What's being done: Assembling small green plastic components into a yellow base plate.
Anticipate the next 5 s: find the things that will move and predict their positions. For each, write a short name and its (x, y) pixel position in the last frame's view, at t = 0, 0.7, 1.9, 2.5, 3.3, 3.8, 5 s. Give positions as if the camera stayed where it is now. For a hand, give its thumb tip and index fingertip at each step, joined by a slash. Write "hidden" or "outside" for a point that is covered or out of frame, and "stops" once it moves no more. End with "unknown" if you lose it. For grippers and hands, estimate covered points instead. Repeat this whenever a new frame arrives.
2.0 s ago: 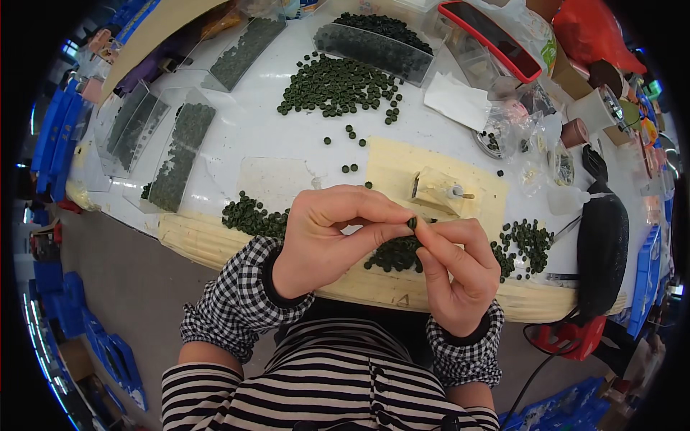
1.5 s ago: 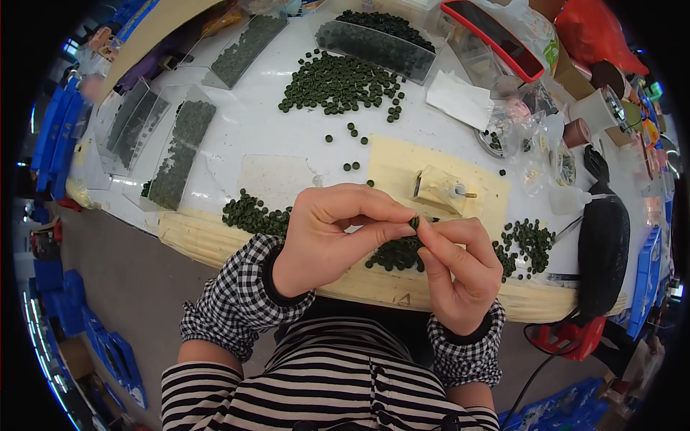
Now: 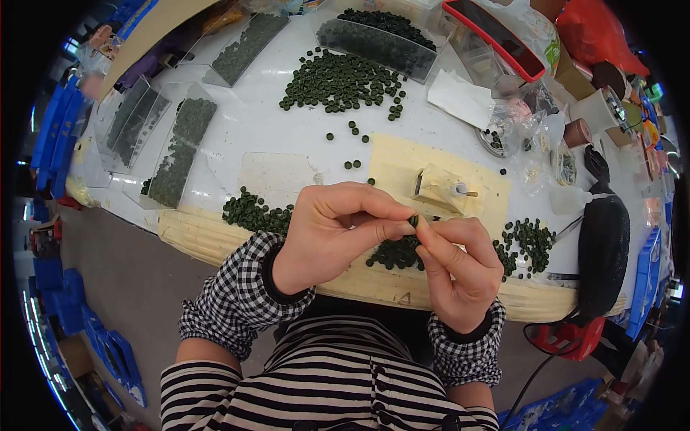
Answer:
small green round component: (414, 221) (409, 202) (380, 171) stops
thin applicator needle with yellowish grip: (469, 193) (469, 193) (461, 224) (446, 224) (476, 189) (466, 194) (466, 194)
left hand: (393, 227)/(407, 216) (391, 211)/(401, 196) (398, 206)/(422, 205) (399, 207)/(424, 207) (399, 213)/(411, 194) (397, 220)/(404, 190) (394, 226)/(406, 207)
right hand: (416, 248)/(415, 220) (420, 239)/(424, 211) (481, 228)/(487, 219) (462, 227)/(463, 215) (489, 194)/(495, 191) (437, 234)/(442, 208) (417, 242)/(419, 214)

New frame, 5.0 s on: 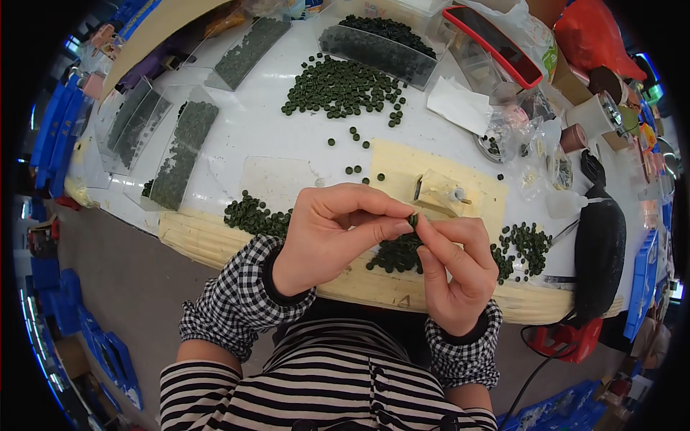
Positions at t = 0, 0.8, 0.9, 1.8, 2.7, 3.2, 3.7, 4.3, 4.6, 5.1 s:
small green round component: (413, 220) (414, 223) (414, 223) (413, 229) (414, 224) (370, 187) (370, 172) stops
small green round component: hidden hidden hidden hidden hidden hidden hidden (377, 216) (395, 211) (397, 210)
thin applicator needle with yellowish grip: (465, 199) (465, 199) (465, 199) (465, 199) (465, 199) (465, 199) (465, 199) (465, 199) (465, 199) (480, 203)
left hand: (394, 230)/(405, 212) (395, 229)/(406, 214) (396, 230)/(407, 215) (393, 236)/(408, 223) (396, 232)/(409, 213) (362, 190)/(368, 177) (388, 237)/(391, 224) (374, 222)/(379, 209) (385, 215)/(398, 201) (386, 211)/(402, 199)
right hand: (416, 246)/(419, 218) (415, 251)/(417, 222) (416, 251)/(418, 222) (413, 254)/(417, 224) (414, 250)/(419, 220) (442, 242)/(449, 214) (442, 240)/(449, 212) (442, 241)/(450, 213) (469, 224)/(480, 203) (488, 212)/(499, 201)

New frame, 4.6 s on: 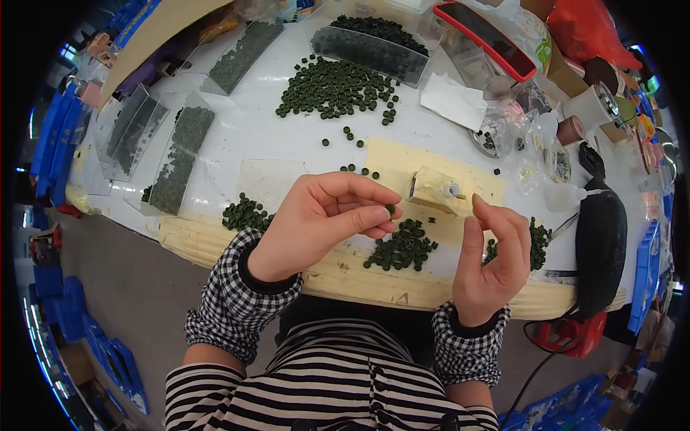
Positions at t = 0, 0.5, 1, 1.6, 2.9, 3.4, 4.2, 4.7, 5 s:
thin applicator needle with yellowish grip: (459, 195) (475, 198) (432, 223) (426, 222) (461, 194) stops
left hand: (380, 213)/(393, 199) (381, 209)/(397, 197) (386, 204)/(407, 207) (389, 208)/(409, 208) (386, 224)/(393, 200) (387, 228)/(395, 202) unknown
right hand: (465, 219)/(476, 198) (484, 207)/(495, 196) (450, 225)/(454, 216) (437, 222)/(447, 216) (416, 236)/(418, 210) (409, 240)/(410, 211) (406, 244)/(405, 214) (407, 245)/(407, 214) (412, 237)/(415, 211)

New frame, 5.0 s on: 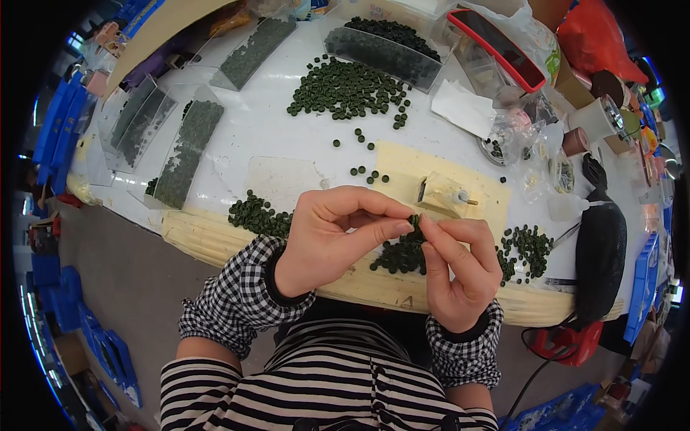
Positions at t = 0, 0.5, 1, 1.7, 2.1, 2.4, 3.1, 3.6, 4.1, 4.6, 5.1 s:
small green round component: (414, 220) (413, 220) (413, 222) (412, 224) (380, 196) (377, 188) (369, 169) stops
small green round component: hidden hidden hidden hidden (395, 224) (395, 224) (420, 212) (420, 222) (421, 221) (416, 211) (417, 214)
thin applicator needle with yellowish grip: (470, 201) (470, 201) (470, 201) (470, 201) (470, 201) (470, 201) (472, 202) (449, 226) (456, 224) (463, 195) (462, 197)
left hand: (398, 228)/(407, 211) (397, 228)/(405, 212) (394, 230)/(403, 216) (394, 231)/(402, 218) (369, 198)/(374, 188) (386, 216)/(394, 202) (404, 207)/(421, 202) (406, 215)/(427, 212) (405, 214)/(427, 210) (404, 220)/(415, 199) (402, 225)/(416, 200)
right hand: (420, 241)/(425, 215) (425, 242)/(433, 224) (412, 248)/(416, 221) (410, 250)/(413, 224) (448, 234)/(455, 214) (456, 234)/(462, 217) (478, 212)/(489, 200) (473, 224)/(469, 213) (481, 223)/(481, 213) (471, 198)/(481, 189) (424, 235)/(429, 208)

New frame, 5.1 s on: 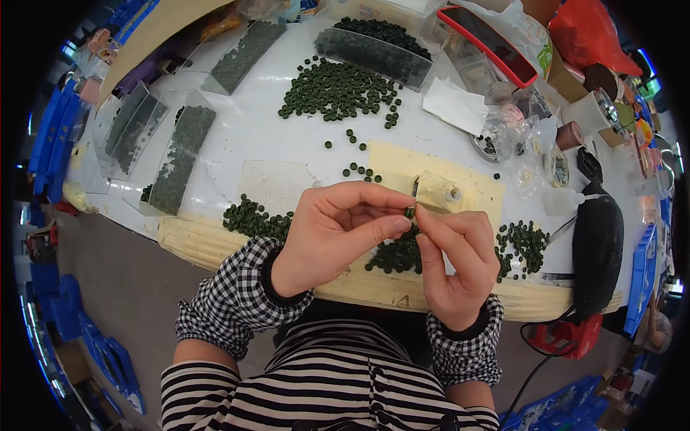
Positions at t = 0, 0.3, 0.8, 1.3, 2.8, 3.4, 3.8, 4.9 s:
small green round component: (410, 213) (409, 215) (409, 212) (407, 217) (410, 219) (412, 219) (405, 204) (371, 192)
left hand: (396, 225)/(408, 199) (398, 229)/(408, 203) (394, 226)/(403, 203) (389, 227)/(403, 210) (393, 229)/(403, 211) (393, 229)/(405, 213) (392, 213)/(397, 201) (356, 192)/(358, 175)
right hand: (418, 234)/(422, 207) (413, 238)/(416, 210) (412, 238)/(415, 209) (407, 245)/(410, 214) (412, 242)/(414, 215) (414, 242)/(414, 216) (430, 232)/(436, 205) (461, 220)/(467, 199)

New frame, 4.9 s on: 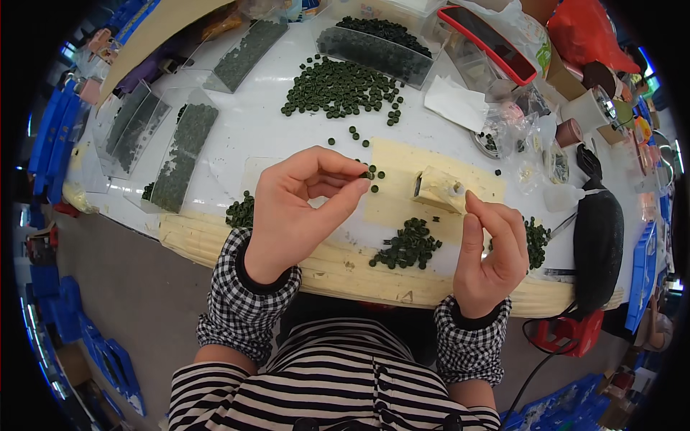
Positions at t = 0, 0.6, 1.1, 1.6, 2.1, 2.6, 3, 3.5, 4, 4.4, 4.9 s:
small green round component: (364, 175) (398, 200) (405, 217) (404, 223) (405, 223) (406, 220) (411, 227) (415, 225) (407, 211) stops
thin applicator needle with yellowish grip: (459, 192) (458, 186) (438, 219) (433, 220) (438, 217) (457, 184) stops
left hand: (360, 188)/(362, 171) (387, 200)/(406, 186) (394, 210)/(415, 206) (392, 208)/(415, 219) (392, 206)/(413, 222) (395, 207)/(410, 218) (397, 216)/(406, 228) (396, 228)/(407, 217) (390, 221)/(400, 203) stops
right hand: (464, 215)/(470, 194) (465, 191)/(471, 181) (453, 217)/(455, 206) (449, 216)/(448, 204) (454, 214)/(455, 201) (466, 191)/(473, 180) (413, 238)/(423, 219) (415, 236)/(426, 219) (411, 233)/(414, 206) (415, 236)/(415, 205) (415, 238)/(412, 208)

